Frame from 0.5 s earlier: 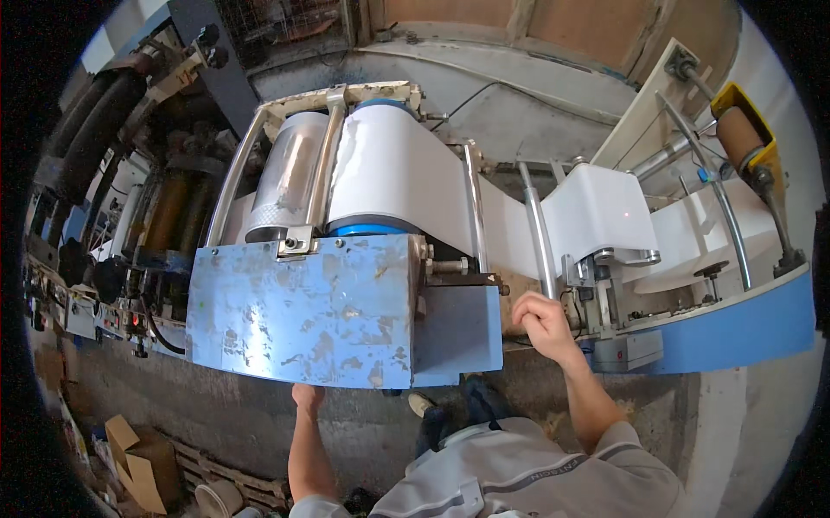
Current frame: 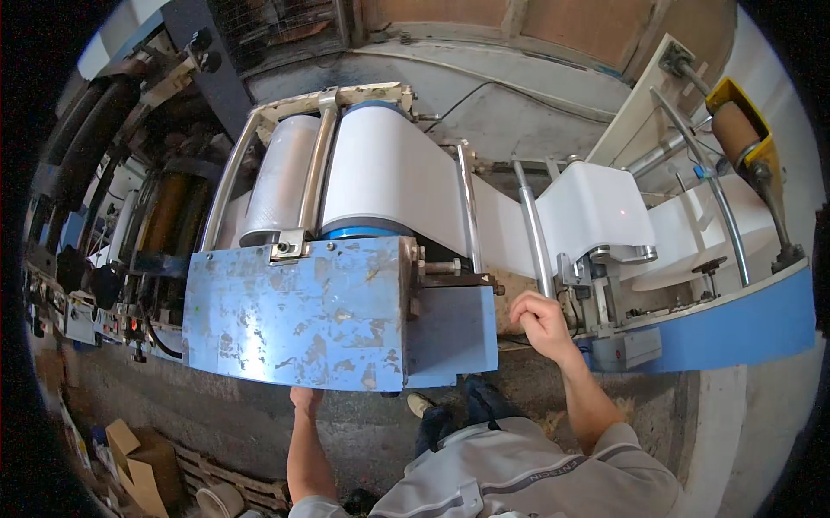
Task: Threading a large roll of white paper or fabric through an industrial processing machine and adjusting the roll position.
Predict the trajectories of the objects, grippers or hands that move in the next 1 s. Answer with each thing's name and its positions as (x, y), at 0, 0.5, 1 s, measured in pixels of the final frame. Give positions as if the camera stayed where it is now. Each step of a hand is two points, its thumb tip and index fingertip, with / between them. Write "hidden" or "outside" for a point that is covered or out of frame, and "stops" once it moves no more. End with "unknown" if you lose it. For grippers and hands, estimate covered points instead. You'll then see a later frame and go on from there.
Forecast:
left hand: (323, 380)/(313, 373) (315, 382)/(308, 377) (304, 368)/(303, 368)
right hand: (528, 314)/(522, 319) (547, 342)/(540, 345) (560, 381)/(555, 383)

